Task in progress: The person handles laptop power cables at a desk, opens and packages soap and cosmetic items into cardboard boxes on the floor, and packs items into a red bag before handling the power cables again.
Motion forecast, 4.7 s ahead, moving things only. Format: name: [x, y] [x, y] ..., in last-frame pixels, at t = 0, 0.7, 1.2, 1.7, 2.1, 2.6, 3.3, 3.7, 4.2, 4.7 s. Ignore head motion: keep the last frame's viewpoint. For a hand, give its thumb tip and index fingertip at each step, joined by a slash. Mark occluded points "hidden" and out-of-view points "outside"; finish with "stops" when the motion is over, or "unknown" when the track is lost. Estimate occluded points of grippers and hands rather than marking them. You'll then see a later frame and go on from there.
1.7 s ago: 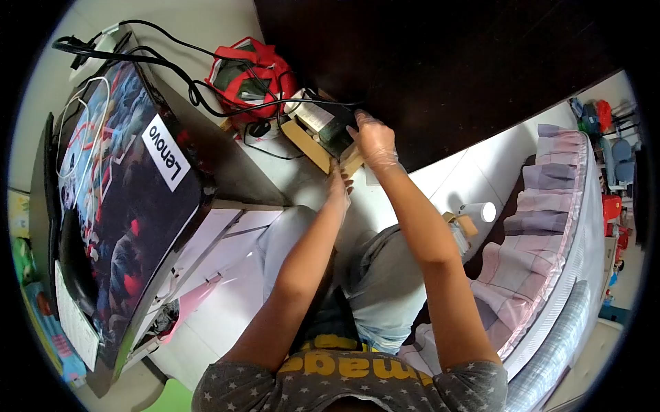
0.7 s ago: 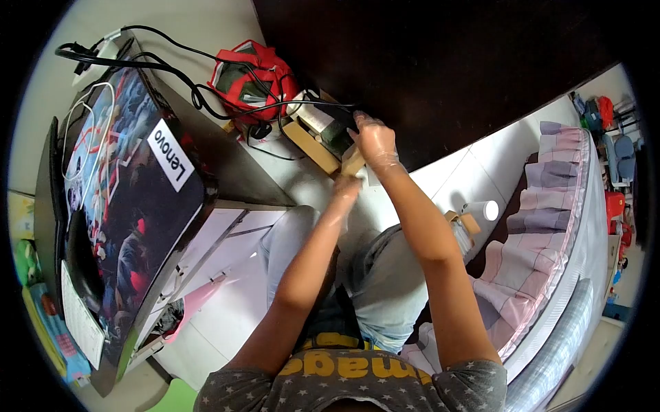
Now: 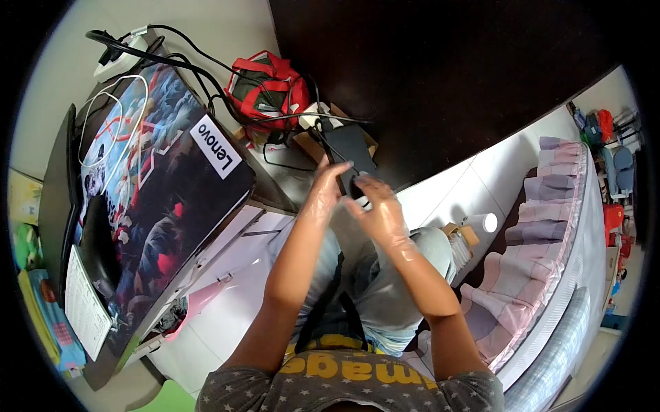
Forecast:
black laptop power adapter: [352, 156] [375, 203] [393, 204] [460, 240] [627, 264] hidden [34, 157] [106, 165] [89, 206] [61, 151]
long black power cable: [232, 111] [232, 111] [232, 111] [493, 106] hidden hidden hidden hidden hidden hidden
left hand: [349, 163]/[346, 149] [314, 180]/[322, 180] [360, 190]/[356, 182] [375, 189]/[378, 193] unknown
right hand: [353, 200]/[361, 178] [378, 179]/[376, 176] [404, 178]/[390, 171] [493, 194]/[437, 174] unknown

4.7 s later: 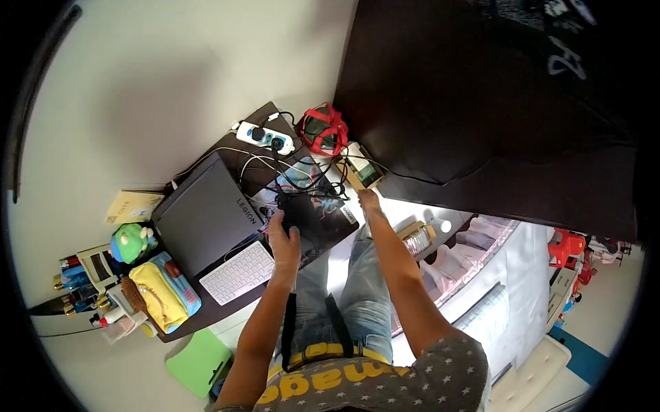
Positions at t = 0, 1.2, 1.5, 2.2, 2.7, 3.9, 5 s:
long black power cable: [363, 159] [337, 133] [332, 127] [333, 202] [304, 200] [328, 232] [383, 243]
left hand: [292, 229]/[281, 213] [338, 138]/[330, 138] [327, 139]/[322, 151] [295, 152]/[297, 153] [215, 163]/[217, 166] [237, 195]/[237, 186] [373, 251]/[370, 246]
right hand: [357, 189]/[359, 188] [329, 202]/[322, 188] [341, 201]/[332, 180] [316, 220]/[306, 212] [319, 214]/[316, 187] [303, 226]/[303, 218] [393, 249]/[393, 244]

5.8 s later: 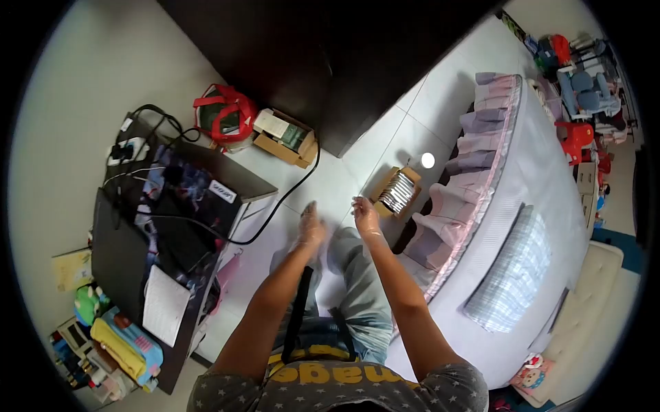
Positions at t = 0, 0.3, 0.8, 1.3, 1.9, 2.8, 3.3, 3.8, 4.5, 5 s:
open cardboard box with green soaps: [286, 140] [286, 140] [290, 146] [293, 160] [332, 215] [350, 240] stops
small cream and green carton: [279, 129] [279, 129] [279, 129] [279, 129] [279, 129] [351, 197] [354, 206] [350, 204] [340, 205] [349, 206]
left hand: [324, 219]/[312, 200] [289, 158]/[279, 164] [285, 145]/[285, 144] [288, 162]/[285, 157] [323, 214]/[324, 212] [332, 210]/[333, 200] [351, 223]/[352, 204] [344, 213]/[341, 198] [339, 220]/[335, 199] [341, 217]/[351, 199]
right hand: [355, 204]/[353, 199] [339, 182]/[339, 178] [322, 180]/[322, 177] [324, 164]/[334, 156] [352, 211]/[353, 206] [339, 212]/[358, 208] [345, 225]/[356, 208] [358, 223]/[362, 214] [345, 232]/[337, 224] [357, 214]/[357, 209]

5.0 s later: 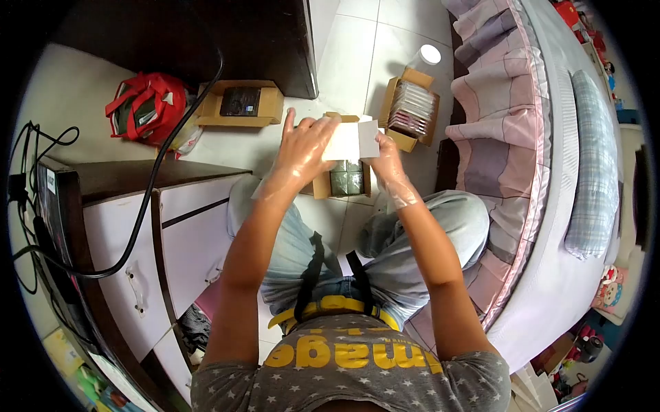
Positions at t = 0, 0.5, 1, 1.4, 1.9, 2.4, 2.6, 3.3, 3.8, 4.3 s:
small cream and green carton: [341, 141] [370, 136] [355, 125] [341, 124] [318, 130] [337, 149] [354, 159] [347, 143] stops
bunch of white and green sachets: hidden hidden hidden [384, 123] [379, 123] [393, 120] [390, 123] [375, 154] [371, 149] [366, 158]
left hand: [332, 160]/[334, 118] [337, 143]/[353, 119] [335, 144]/[359, 95] [330, 153]/[332, 101] [326, 153]/[308, 113] [339, 170]/[315, 132] [359, 183]/[340, 148] [366, 141]/[383, 153] [362, 150]/[373, 154] [370, 161]/[374, 158]
right hand: [358, 145]/[356, 136] [370, 126]/[356, 123] [376, 121]/[370, 117] [364, 132]/[367, 117] [389, 124]/[392, 109] [406, 119]/[409, 106] [403, 122]/[406, 108] [385, 149]/[377, 125] [386, 140]/[380, 109] [374, 135]/[369, 132]

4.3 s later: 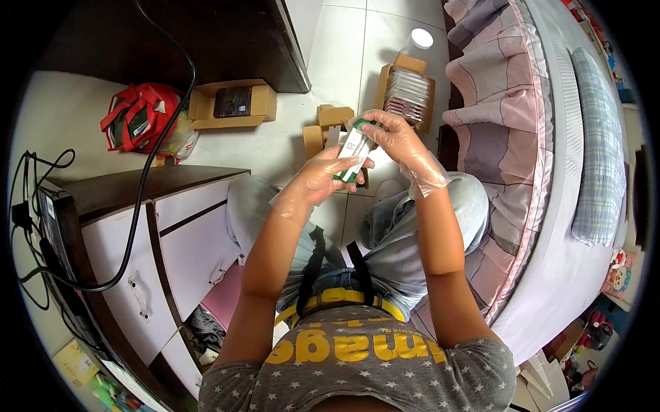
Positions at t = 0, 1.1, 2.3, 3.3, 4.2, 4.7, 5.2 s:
small cream and green carton: [334, 138] [334, 138] [339, 153] [285, 139] [321, 137] [322, 136] [324, 131]
bunch of white and green sachets: [355, 151] [350, 146] [386, 120] [393, 110] [357, 133] [347, 137] [339, 138]
left hand: [358, 155]/[364, 151] [361, 160]/[358, 150] [349, 159]/[328, 144] [298, 149]/[278, 133] [328, 158]/[305, 125] stops
right hand: [361, 127]/[356, 124] [344, 142]/[350, 132] [380, 108]/[387, 113] [389, 99]/[396, 102] [353, 140]/[356, 123] [352, 145]/[350, 132] [345, 149]/[343, 138]

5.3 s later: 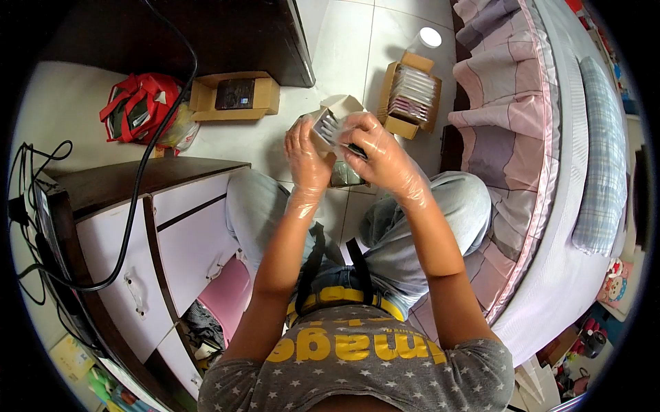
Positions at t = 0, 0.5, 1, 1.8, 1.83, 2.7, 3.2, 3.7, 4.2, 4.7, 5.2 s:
small cream and green carton: [330, 126] [334, 128] [343, 130] [342, 138] [342, 139] [345, 138] [345, 138] [345, 140] [347, 140] [352, 137] [352, 135]
left hand: [333, 148]/[310, 118] [337, 146]/[316, 118] [345, 149]/[323, 118] [337, 166]/[331, 127] [338, 167]/[333, 128] [346, 176]/[326, 108] [345, 176]/[329, 109] [344, 176]/[330, 109] [349, 178]/[334, 112] [347, 171]/[336, 110] [349, 166]/[341, 111]
right hand: [347, 155]/[344, 142] [348, 143]/[348, 130] [351, 132]/[356, 119] [356, 167]/[359, 93] [356, 168]/[358, 93] [354, 167]/[357, 91] [354, 168]/[360, 90] [357, 177]/[360, 90] [357, 179]/[361, 93] [359, 178]/[366, 89] [354, 178]/[373, 83]

